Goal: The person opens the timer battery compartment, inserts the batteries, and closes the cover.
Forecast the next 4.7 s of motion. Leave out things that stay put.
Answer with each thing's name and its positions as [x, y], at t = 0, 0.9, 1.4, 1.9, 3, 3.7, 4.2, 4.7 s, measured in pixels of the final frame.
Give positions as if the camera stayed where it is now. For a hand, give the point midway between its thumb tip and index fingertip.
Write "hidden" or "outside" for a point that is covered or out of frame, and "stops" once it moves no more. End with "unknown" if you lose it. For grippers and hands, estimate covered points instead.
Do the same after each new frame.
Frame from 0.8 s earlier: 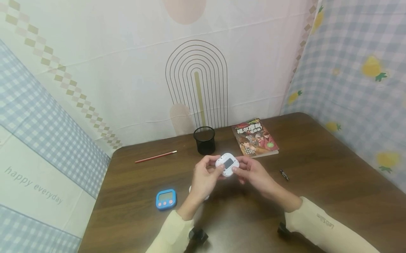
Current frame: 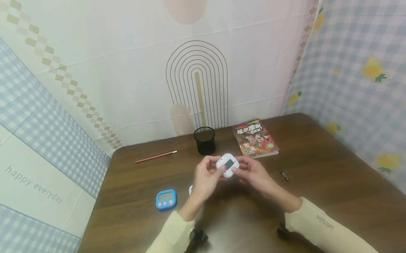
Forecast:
white digital timer with blue buttons: [228, 165] [229, 164] [230, 165] [230, 167] [233, 176] [235, 180] stops
left hand: [225, 163] [226, 163] [231, 166] [230, 167] [231, 177] [233, 181] stops
right hand: [233, 164] [232, 163] [234, 164] [236, 164] [239, 174] [240, 180] stops

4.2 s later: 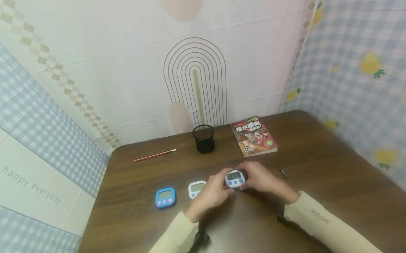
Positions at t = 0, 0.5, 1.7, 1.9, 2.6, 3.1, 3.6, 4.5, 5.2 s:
white digital timer with blue buttons: [197, 189] [197, 189] [197, 189] [197, 189] [196, 194] [196, 193] [196, 192] [197, 184] [200, 178]
left hand: [234, 179] [235, 181] [219, 173] [210, 174] [199, 185] [198, 187] [201, 191] [203, 183] [204, 177]
right hand: [240, 179] [240, 180] [230, 175] [225, 177] [208, 186] [206, 186] [205, 185] [210, 172] [209, 171]

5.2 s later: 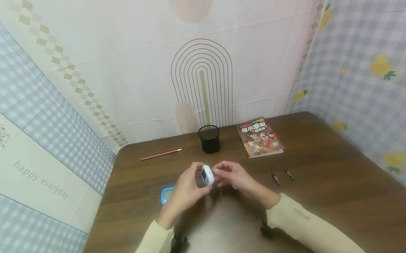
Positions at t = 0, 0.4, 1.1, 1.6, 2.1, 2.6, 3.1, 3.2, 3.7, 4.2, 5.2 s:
left hand: [210, 177] [211, 175] [210, 168] [208, 167] [208, 167] [208, 167] [208, 168] [208, 168] [208, 168] [207, 167] [203, 166]

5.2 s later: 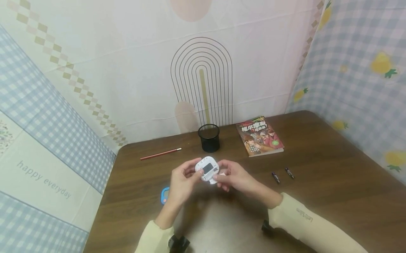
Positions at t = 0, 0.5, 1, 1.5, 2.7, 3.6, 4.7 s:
white plastic battery cover: [217, 179] [217, 179] [216, 190] [221, 200] [224, 203] [228, 202] [228, 202]
right hand: [214, 175] [216, 180] [217, 191] [221, 200] [225, 203] [244, 176] [272, 178]

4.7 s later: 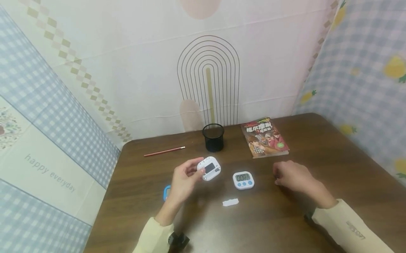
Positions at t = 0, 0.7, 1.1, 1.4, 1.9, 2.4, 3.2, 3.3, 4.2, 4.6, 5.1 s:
white digital timer with blue buttons: [209, 168] [210, 168] [211, 168] [210, 169] [212, 170] [213, 170] [214, 172] stops
small black battery: [277, 177] [271, 172] [262, 168] [256, 167] [242, 168] [230, 171] [223, 172] [222, 174] [220, 179] stops
left hand: [206, 165] [207, 164] [207, 165] [208, 165] [209, 166] [210, 166] [212, 168] stops
right hand: [276, 180] [270, 174] [263, 171] [256, 171] [241, 171] [229, 168] [223, 173] [222, 175] [217, 178] [216, 172] [216, 173]

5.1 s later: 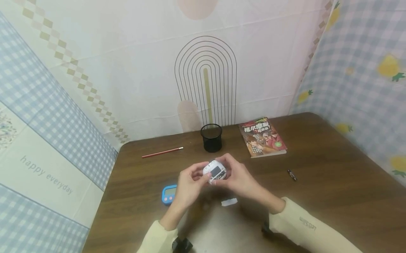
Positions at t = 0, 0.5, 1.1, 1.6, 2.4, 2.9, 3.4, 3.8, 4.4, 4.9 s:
white digital timer with blue buttons: [214, 172] [215, 172] [212, 170] [212, 170] [213, 170] [213, 169] [210, 168] [209, 166] [210, 167] [213, 169]
white plastic battery cover: [229, 202] [229, 202] [229, 202] [229, 202] [227, 203] [226, 205] [224, 197] [220, 185] [219, 175] [216, 176]
small black battery: [219, 176] [219, 178] [215, 174] [216, 174] [216, 174] [216, 174] [214, 172] [212, 170] [214, 171] hidden
left hand: [212, 168] [212, 169] [208, 166] [208, 166] [209, 166] [209, 166] [206, 165] [204, 163] [206, 164] [209, 166]
right hand: [215, 172] [217, 172] [223, 182] [231, 203] [232, 201] [231, 203] [223, 194] [224, 179] [225, 171] [223, 168]

